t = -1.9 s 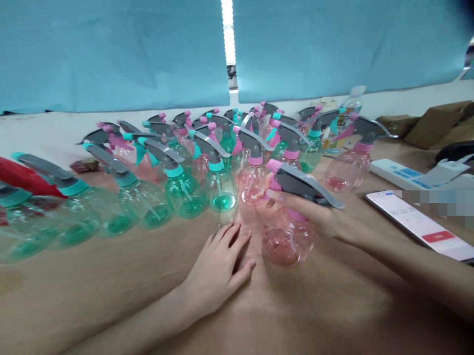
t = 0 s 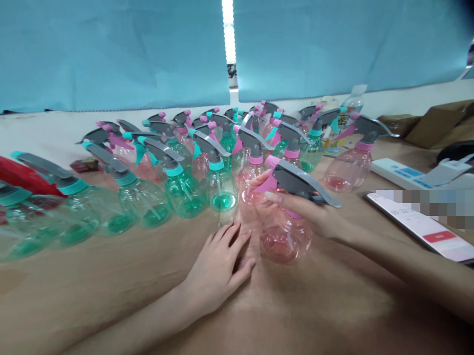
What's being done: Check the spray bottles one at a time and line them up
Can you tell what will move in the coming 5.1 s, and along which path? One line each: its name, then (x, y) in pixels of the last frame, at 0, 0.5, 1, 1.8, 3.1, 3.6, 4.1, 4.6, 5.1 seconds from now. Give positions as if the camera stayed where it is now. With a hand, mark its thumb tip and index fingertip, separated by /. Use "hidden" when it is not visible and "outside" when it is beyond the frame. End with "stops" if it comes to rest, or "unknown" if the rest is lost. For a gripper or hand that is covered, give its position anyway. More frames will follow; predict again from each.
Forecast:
pink spray bottle with grey head: (287, 216) (288, 216) (291, 218) (291, 220) hidden (325, 159) stops
pink spray bottle with grey head: (355, 158) (355, 158) (355, 158) (355, 158) (355, 158) (355, 158) (355, 158) (351, 153) (386, 145)
left hand: (251, 260)/(252, 234) (251, 260)/(252, 234) (252, 260)/(252, 234) (252, 256)/(251, 233) (289, 249)/(293, 233) (302, 239)/(306, 225) (306, 235)/(311, 222) (316, 222)/(319, 211) (316, 217)/(323, 211)
right hand: (268, 199)/(261, 198) (267, 197)/(262, 196) (272, 198)/(282, 204) (263, 199)/(260, 187) unknown

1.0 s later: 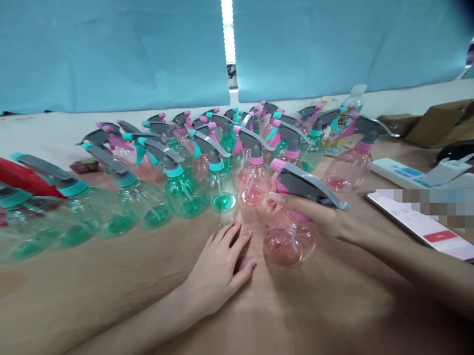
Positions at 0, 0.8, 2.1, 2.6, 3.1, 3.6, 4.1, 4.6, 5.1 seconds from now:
pink spray bottle with grey head: (292, 219) (292, 220) hidden (325, 159) stops
pink spray bottle with grey head: (355, 158) (355, 158) (355, 158) (355, 158) (355, 158) (352, 153) (387, 145) (356, 205) (289, 221)
left hand: (253, 260)/(252, 234) (253, 257)/(252, 233) (290, 249)/(294, 234) (303, 239)/(307, 225) (307, 235)/(312, 222) (316, 222)/(320, 211) (317, 217)/(324, 211) (299, 225)/(306, 219) (246, 238)/(253, 232)
right hand: (273, 199)/(283, 205) (264, 199)/(261, 188) unknown

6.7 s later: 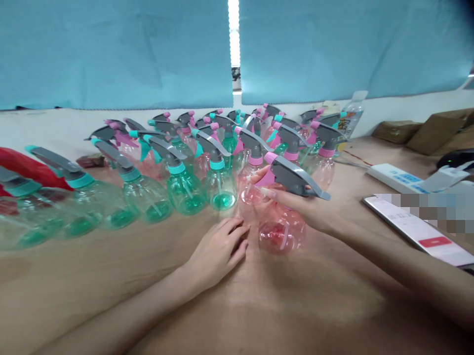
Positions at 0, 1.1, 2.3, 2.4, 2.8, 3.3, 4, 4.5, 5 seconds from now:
right hand: (262, 191)/(262, 193) (264, 190)/(268, 198) (261, 190)/(261, 194) (259, 193)/(257, 195) (266, 194)/(260, 196) (266, 195)/(263, 190) (263, 193)/(271, 198) stops

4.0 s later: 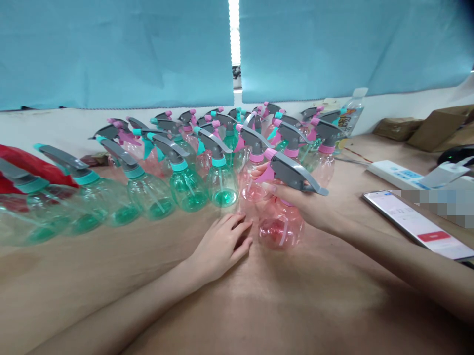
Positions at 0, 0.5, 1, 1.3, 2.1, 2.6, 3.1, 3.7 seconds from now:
pink spray bottle with grey head: (284, 204) (284, 204) (287, 207) (287, 208) (285, 205) (285, 206) (285, 206) (277, 214)
right hand: (265, 188)/(272, 193) (268, 189)/(273, 192) (266, 188)/(270, 193) (266, 189)/(272, 196) (260, 187)/(282, 199) (262, 189)/(278, 196) (261, 189)/(264, 195) (254, 195)/(246, 187)

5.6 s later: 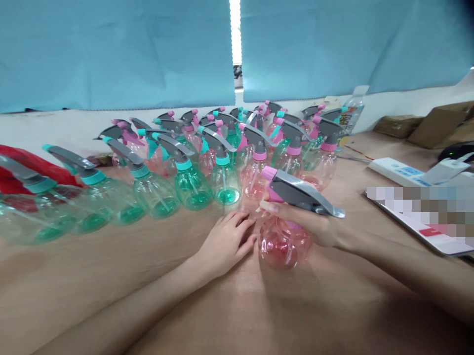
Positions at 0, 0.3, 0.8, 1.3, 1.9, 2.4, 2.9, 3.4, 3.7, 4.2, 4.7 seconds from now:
left hand: (254, 236)/(257, 225) (254, 236)/(258, 225) (250, 236)/(253, 222) (243, 239)/(245, 224) stops

